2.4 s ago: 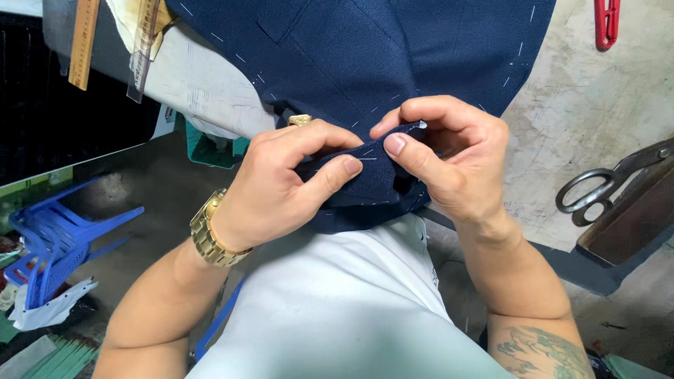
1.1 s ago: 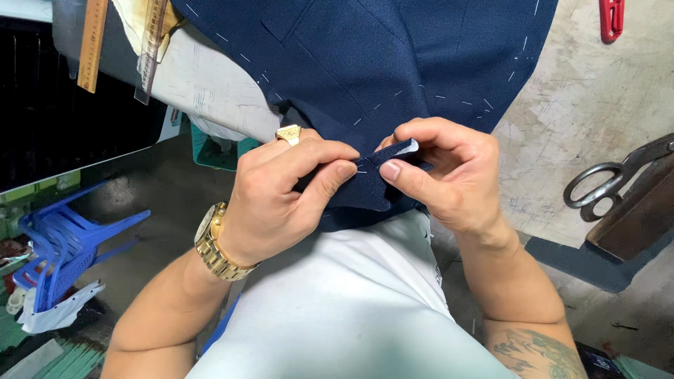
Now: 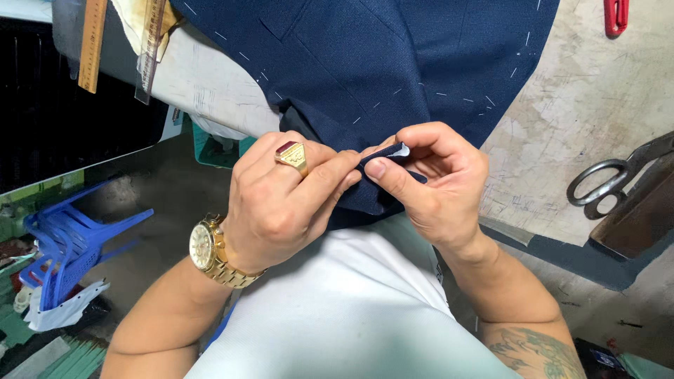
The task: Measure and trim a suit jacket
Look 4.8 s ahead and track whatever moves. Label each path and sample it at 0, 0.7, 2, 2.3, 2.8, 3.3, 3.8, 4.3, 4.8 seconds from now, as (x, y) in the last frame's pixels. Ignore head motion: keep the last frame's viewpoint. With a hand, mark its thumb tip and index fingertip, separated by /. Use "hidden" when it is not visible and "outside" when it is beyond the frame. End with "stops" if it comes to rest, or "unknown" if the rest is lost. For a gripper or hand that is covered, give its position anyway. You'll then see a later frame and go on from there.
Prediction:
navy blue suit jacket: (371, 79) (371, 83) (377, 87) (376, 88) (375, 91) (374, 93) (376, 95) stops
left hand: (354, 169)/(358, 155) (344, 167)/(338, 173) (339, 166)/(339, 170) (342, 166)/(346, 162) (346, 175)/(347, 180) (344, 180)/(347, 169) (349, 180)/(348, 182) (348, 175)/(351, 173) (345, 173)/(346, 177)
right hand: (371, 166)/(395, 147) (370, 173)/(390, 146) (374, 175)/(379, 156) (383, 168)/(386, 133) (367, 177)/(380, 146) (376, 165)/(387, 140) (370, 177)/(379, 150) (369, 175)/(383, 147) (363, 180)/(374, 147)

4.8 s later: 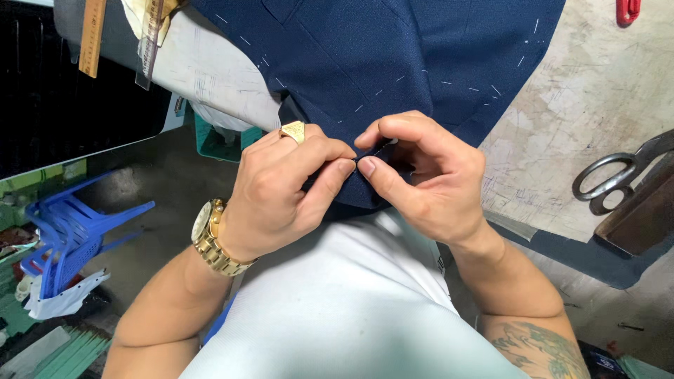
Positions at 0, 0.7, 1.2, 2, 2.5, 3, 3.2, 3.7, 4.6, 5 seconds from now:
navy blue suit jacket: (377, 79) (375, 77) (377, 77) (376, 75) (375, 74) (376, 76) (377, 76) (379, 66) (394, 36) (361, 0)
left hand: (345, 156)/(346, 161) (343, 153)/(344, 159) (351, 160)/(350, 164) (341, 153)/(341, 167) (335, 160)/(341, 161) (342, 175)/(350, 177) (340, 175)/(345, 176) (348, 122)/(352, 134) (442, 196)/(475, 177) (387, 212)/(398, 200)
right hand: (364, 164)/(376, 130) (384, 140)/(386, 118) (367, 152)/(370, 124) (358, 166)/(372, 167) (358, 185)/(367, 185) (358, 189)/(367, 186) (351, 190)/(366, 190) (379, 150)/(406, 154) (444, 211)/(487, 203) (418, 250)/(470, 254)

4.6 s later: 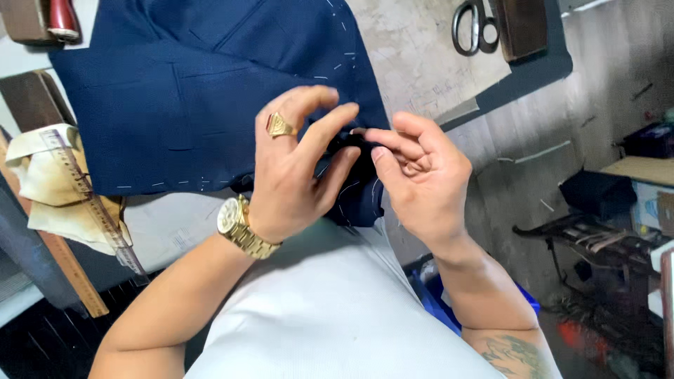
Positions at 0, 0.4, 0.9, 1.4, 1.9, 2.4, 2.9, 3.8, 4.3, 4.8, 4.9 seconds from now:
navy blue suit jacket: (237, 95) (189, 96) (185, 96) (204, 90) (214, 96) (212, 105) (214, 108) (217, 107) (194, 111) (185, 121) (193, 130)
left hand: (352, 140)/(353, 112) (303, 169)/(310, 161) (264, 180)/(258, 182) (271, 168)/(275, 158) (272, 156)/(277, 171) (284, 172)/(286, 164) (287, 185)/(285, 188) (287, 167)/(278, 161) (234, 175)/(241, 166) (205, 186)/(215, 186) (199, 189)/(211, 189)
right hand: (375, 150)/(392, 119) (362, 178)/(383, 148) (288, 173)/(291, 143) (290, 167)/(291, 159) (303, 169)/(300, 146) (304, 175)/(308, 156) (301, 193)/(302, 178) (300, 167)/(306, 157) (264, 194)/(268, 178) (280, 205)/(276, 163) (304, 209)/(294, 185)

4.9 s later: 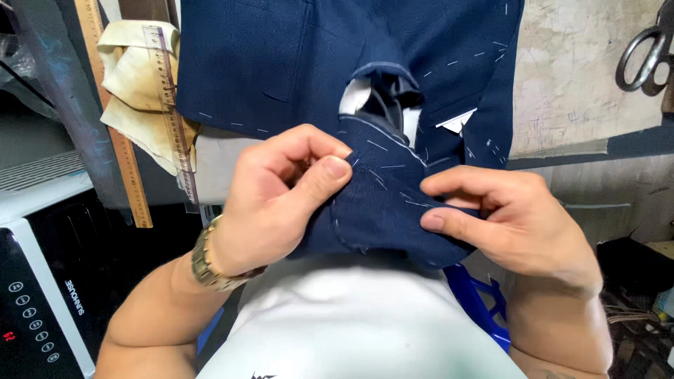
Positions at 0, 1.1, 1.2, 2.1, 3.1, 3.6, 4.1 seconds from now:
left hand: (343, 162)/(348, 164) (350, 169)/(357, 169) (351, 169)/(358, 169) (353, 167)/(360, 166) (350, 196)/(349, 193) (320, 204)/(327, 213) (327, 200)/(308, 188)
right hand: (427, 215)/(421, 183) (365, 183)/(372, 155) (370, 181)/(377, 156) (379, 164)/(382, 164) (364, 196)/(365, 199) (376, 202)/(369, 209) (393, 184)/(381, 195)

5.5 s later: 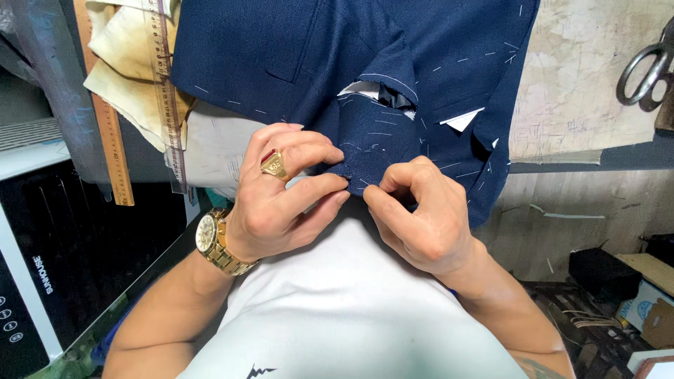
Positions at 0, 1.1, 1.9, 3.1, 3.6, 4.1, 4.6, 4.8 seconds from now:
navy blue suit jacket: (356, 74) (354, 73) (315, 85) hidden (91, 247) (372, 96) (389, 65) (390, 45)
left hand: (344, 186)/(339, 183) (324, 193)/(314, 189) (421, 177)/(477, 146) (294, 188)/(303, 142) outside (367, 83)/(379, 108) (399, 102)/(413, 115) (434, 95)/(441, 107)
right hand: (378, 185)/(370, 190) (408, 162)/(401, 172) unknown

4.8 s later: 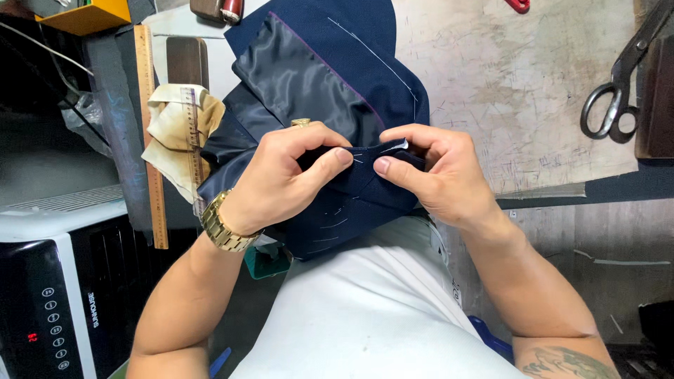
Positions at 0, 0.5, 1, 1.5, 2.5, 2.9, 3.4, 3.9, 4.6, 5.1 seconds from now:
navy blue suit jacket: (321, 116) (335, 107) (336, 108) (334, 111) (331, 116) (332, 119) (328, 114) (280, 105) (304, 118) (279, 106)
left hand: (346, 146)/(356, 153) (355, 141)/(364, 147) (356, 142)/(357, 136) (354, 146)/(356, 149) (351, 150)/(351, 159) (351, 159)/(353, 161) (347, 152)/(349, 156) (310, 114)/(320, 117) (63, 8)/outside unknown
right hand: (383, 168)/(380, 144) (380, 153)/(385, 125) (375, 146)/(384, 124) (371, 155)/(383, 134) (370, 158)/(371, 154) (368, 157)/(373, 151) (373, 141)/(371, 139) (353, 134)/(365, 108) (371, 130)/(384, 123) (335, 126)/(354, 114)

